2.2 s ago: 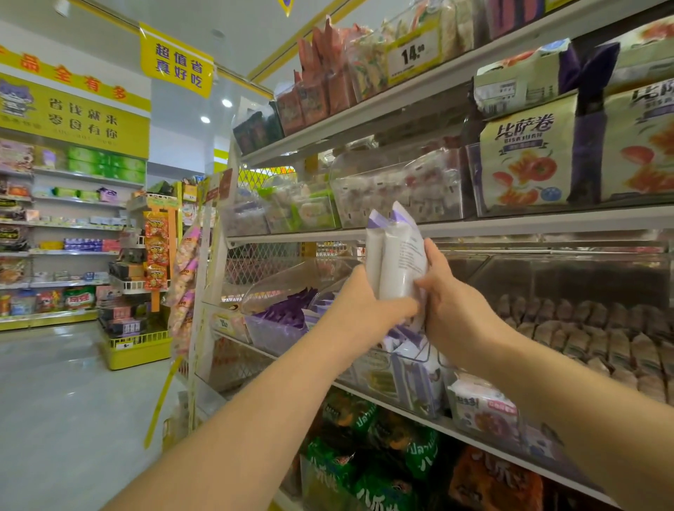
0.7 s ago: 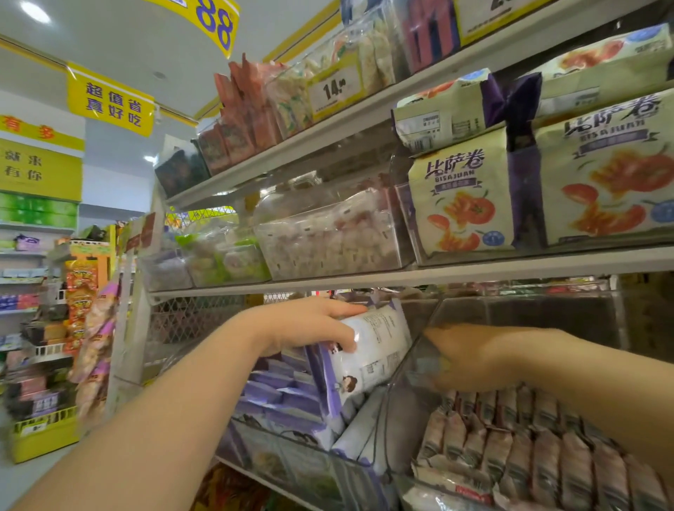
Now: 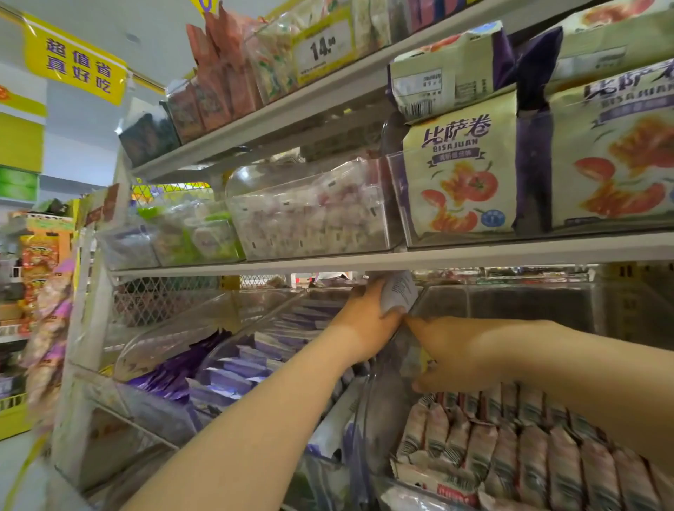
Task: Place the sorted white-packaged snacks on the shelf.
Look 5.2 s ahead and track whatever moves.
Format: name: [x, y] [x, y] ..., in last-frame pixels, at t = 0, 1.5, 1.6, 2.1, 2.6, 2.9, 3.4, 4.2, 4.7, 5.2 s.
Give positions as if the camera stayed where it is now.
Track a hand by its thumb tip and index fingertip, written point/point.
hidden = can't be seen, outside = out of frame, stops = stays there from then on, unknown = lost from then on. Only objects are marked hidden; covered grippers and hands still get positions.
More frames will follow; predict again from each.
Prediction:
white and purple snack pack: hidden hidden hidden outside outside outside outside [226, 417] [323, 306] [329, 304]
left hand: [401, 305]/[389, 267] outside outside outside outside outside outside [209, 489]/[216, 419] [287, 390]/[297, 365] [270, 393]/[289, 378]
right hand: [406, 381]/[395, 322] outside outside outside outside outside outside [268, 386]/[266, 354] [362, 309]/[322, 276] [346, 300]/[345, 286]

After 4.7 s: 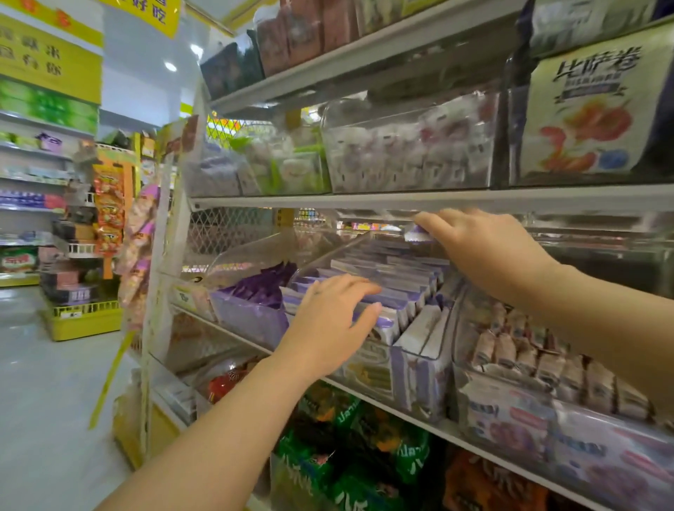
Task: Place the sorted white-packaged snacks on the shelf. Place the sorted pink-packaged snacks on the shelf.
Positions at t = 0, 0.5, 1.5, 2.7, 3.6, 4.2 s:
white and purple snack pack: [420, 232] [402, 241] hidden hidden hidden hidden
left hand: [378, 300]/[382, 285] [364, 300]/[374, 295] [275, 352]/[284, 328] outside outside outside
right hand: [449, 241]/[417, 208] [416, 241]/[415, 228] [292, 295]/[287, 281] outside outside outside

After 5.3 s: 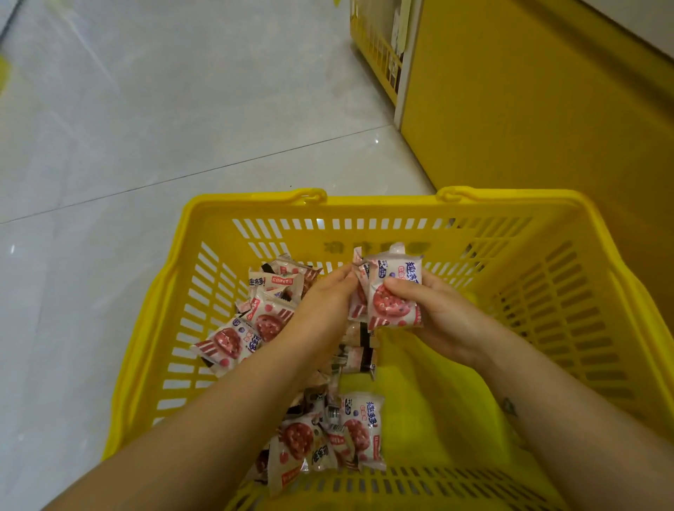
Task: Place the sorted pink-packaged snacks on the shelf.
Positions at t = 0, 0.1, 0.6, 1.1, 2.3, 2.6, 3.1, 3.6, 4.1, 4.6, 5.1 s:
bunch of pink snack packets: [391, 290] [395, 287] [430, 286] [463, 313] [454, 324] [459, 318] [465, 310] stops
bunch of pink snack packets: hidden hidden hidden [406, 350] [421, 353] [422, 351] [422, 351] [422, 351] [419, 354] [424, 354] [439, 381]
left hand: [356, 276]/[374, 271] [358, 274]/[374, 267] [266, 308]/[277, 290] [395, 339]/[410, 331] [411, 356]/[406, 330] [389, 320]/[397, 303] [346, 355]/[348, 320] [382, 337]/[382, 331] [409, 358]/[398, 345] [427, 371]/[409, 345] [440, 407]/[431, 342]
right hand: [380, 284]/[369, 266] [387, 280]/[372, 268] [418, 281]/[418, 270] [446, 313]/[456, 301] [441, 322]/[453, 312] [445, 313]/[464, 300] [448, 306]/[468, 292] [445, 309]/[462, 297] [446, 303]/[466, 293] [447, 304]/[467, 292] [449, 308]/[466, 296]

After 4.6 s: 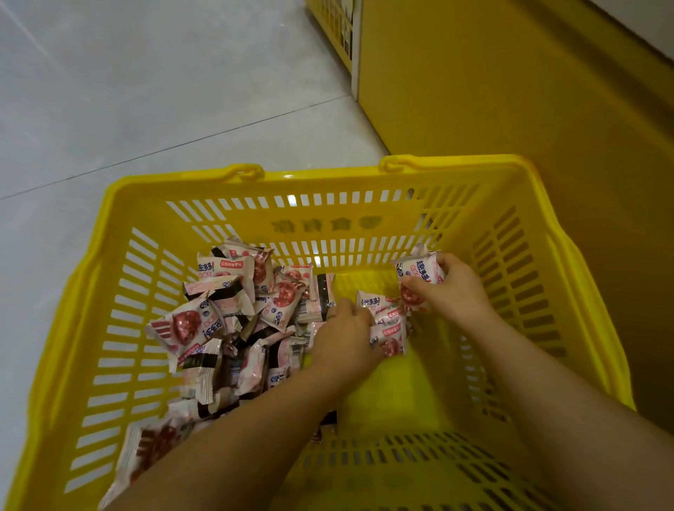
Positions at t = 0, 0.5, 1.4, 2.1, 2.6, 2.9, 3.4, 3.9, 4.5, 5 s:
bunch of pink snack packets: [419, 279] [420, 280] [419, 283] [417, 283] [409, 293] [408, 293] [406, 290] [432, 267] hidden hidden
bunch of pink snack packets: [383, 327] [400, 351] [381, 318] [399, 332] [380, 318] [376, 314] [373, 302] [369, 270] hidden hidden
left hand: [385, 343]/[369, 319] [400, 376]/[391, 315] [363, 326]/[375, 289] [390, 348]/[387, 306] [382, 335]/[375, 283] [385, 324]/[368, 271] [384, 307]/[356, 255] [394, 283]/[355, 227] unknown
right hand: [401, 276]/[420, 263] [403, 280]/[420, 267] [403, 287]/[423, 268] [404, 293]/[418, 274] [392, 307]/[414, 269] [400, 311]/[417, 265] [395, 312]/[407, 262] [415, 293]/[438, 248] unknown

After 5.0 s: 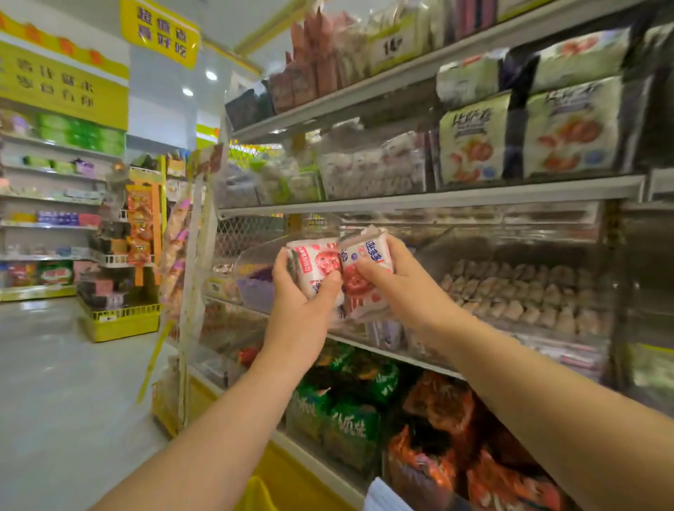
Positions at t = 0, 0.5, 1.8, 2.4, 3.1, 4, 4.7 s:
bunch of pink snack packets: [366, 274] [467, 249] [461, 253] stops
bunch of pink snack packets: [317, 271] [354, 243] [355, 226] [395, 225] [463, 284] [489, 257] [486, 256]
left hand: [334, 271]/[286, 241] [367, 248]/[331, 214] [378, 237]/[354, 203] [416, 251]/[405, 203] [470, 305]/[466, 239] [422, 280]/[431, 266] [420, 281]/[430, 270]
right hand: [353, 258]/[359, 238] [458, 246]/[467, 230] [463, 263]/[456, 237] [445, 259]/[434, 197] [464, 308]/[450, 268] [485, 275]/[483, 238] [483, 267]/[485, 235]

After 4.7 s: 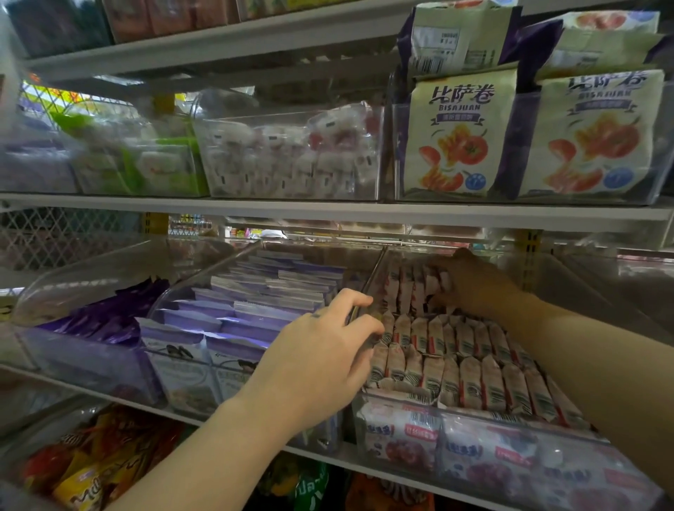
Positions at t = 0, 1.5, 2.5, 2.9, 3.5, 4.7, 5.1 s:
bunch of pink snack packets: [435, 290] [443, 287] [466, 320] hidden hidden hidden hidden
left hand: [377, 347]/[387, 323] [374, 351]/[383, 328] [265, 421]/[281, 389] outside outside outside outside
right hand: [427, 301]/[424, 259] [442, 303]/[449, 266] [334, 390]/[317, 379] outside outside outside outside

